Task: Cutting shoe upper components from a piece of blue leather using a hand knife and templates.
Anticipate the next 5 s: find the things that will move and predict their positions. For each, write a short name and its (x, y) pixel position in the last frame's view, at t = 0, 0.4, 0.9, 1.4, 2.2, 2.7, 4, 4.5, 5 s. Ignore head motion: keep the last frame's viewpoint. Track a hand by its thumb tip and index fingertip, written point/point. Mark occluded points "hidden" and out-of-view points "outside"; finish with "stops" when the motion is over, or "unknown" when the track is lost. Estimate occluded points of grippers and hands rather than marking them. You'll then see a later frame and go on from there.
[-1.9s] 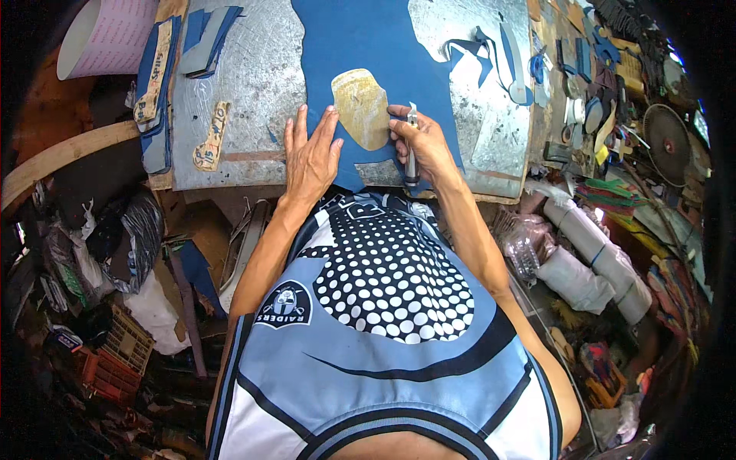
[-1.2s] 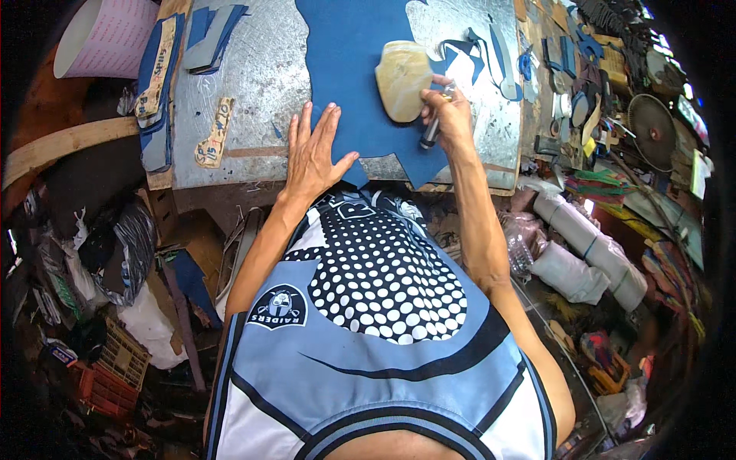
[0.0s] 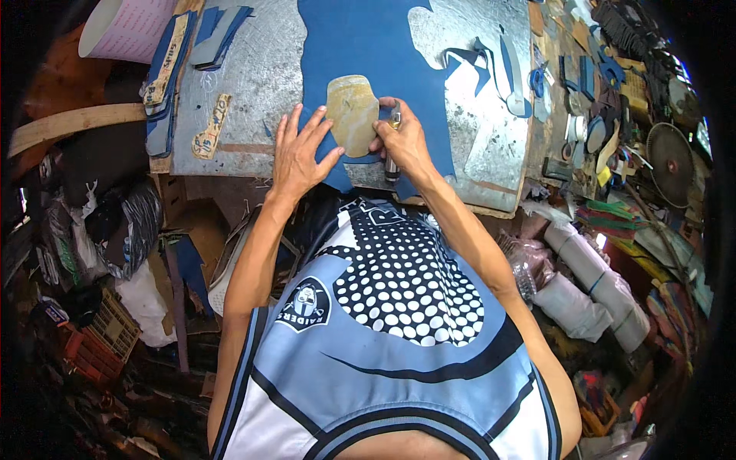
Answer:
dark-handled hand knife: (393, 147) (396, 155) (391, 154) (418, 227) (560, 184) hidden hidden hidden hidden
left hand: (338, 150)/(329, 122) (336, 147)/(326, 122) (342, 146)/(332, 118) (346, 151)/(336, 120) (506, 156)/(502, 125) (531, 173)/(535, 143) stops
right hand: (378, 124)/(380, 105) (388, 157)/(382, 134) (389, 157)/(382, 130) (403, 199)/(396, 187) (557, 199)/(559, 186) (542, 196)/(545, 180) (574, 195)/(580, 184) (546, 195)/(552, 181) (546, 196)/(552, 182)

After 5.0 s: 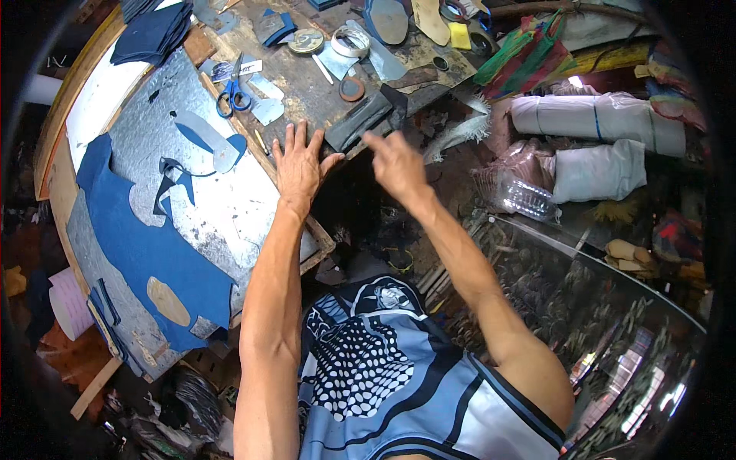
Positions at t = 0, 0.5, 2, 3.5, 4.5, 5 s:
right hand: (384, 149)/(373, 132) (375, 159)/(363, 142) (384, 147)/(372, 130) (378, 155)/(366, 140) (371, 164)/(357, 149) (380, 148)/(368, 136)

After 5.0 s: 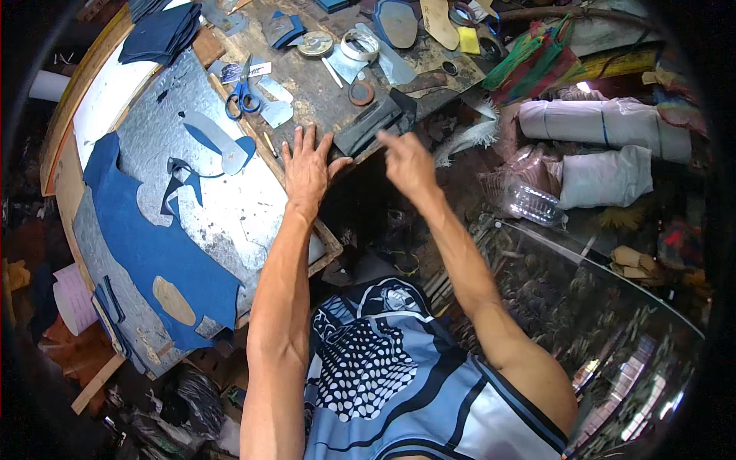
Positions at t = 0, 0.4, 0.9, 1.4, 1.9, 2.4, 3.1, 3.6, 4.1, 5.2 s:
dark-handled hand knife: (359, 160) (361, 160) (399, 144) (390, 149) (381, 153) (394, 132) (380, 146) (362, 161) (377, 144) (381, 142)
right hand: (389, 153)/(377, 141) (382, 165)/(369, 151) (399, 145)/(388, 129) (394, 152)/(381, 138) (381, 159)/(378, 139) (393, 136)/(394, 118) (382, 151)/(379, 135) (373, 164)/(369, 146) (380, 154)/(377, 136) (379, 152)/(376, 134)

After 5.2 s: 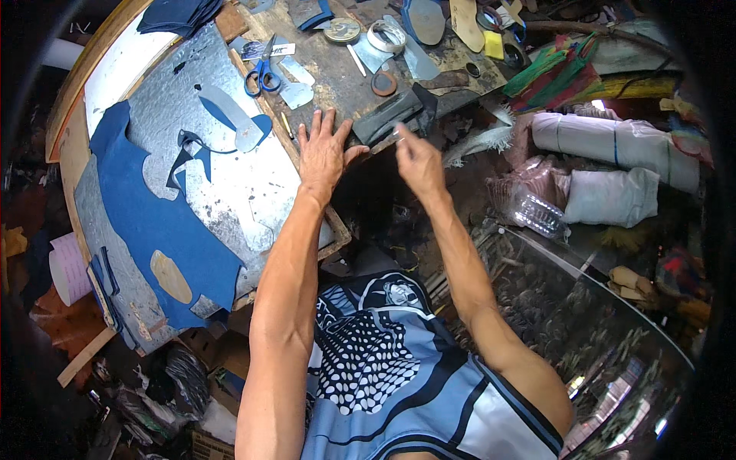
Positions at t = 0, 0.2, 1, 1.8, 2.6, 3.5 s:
dark-handled hand knife: (399, 135) (391, 140) (385, 146) (399, 135) (395, 136) (368, 154)
right hand: (395, 144)/(394, 126) (394, 149)/(393, 130) (393, 154)/(390, 136) (401, 145)/(399, 126) (393, 153)/(390, 135) (392, 166)/(374, 153)

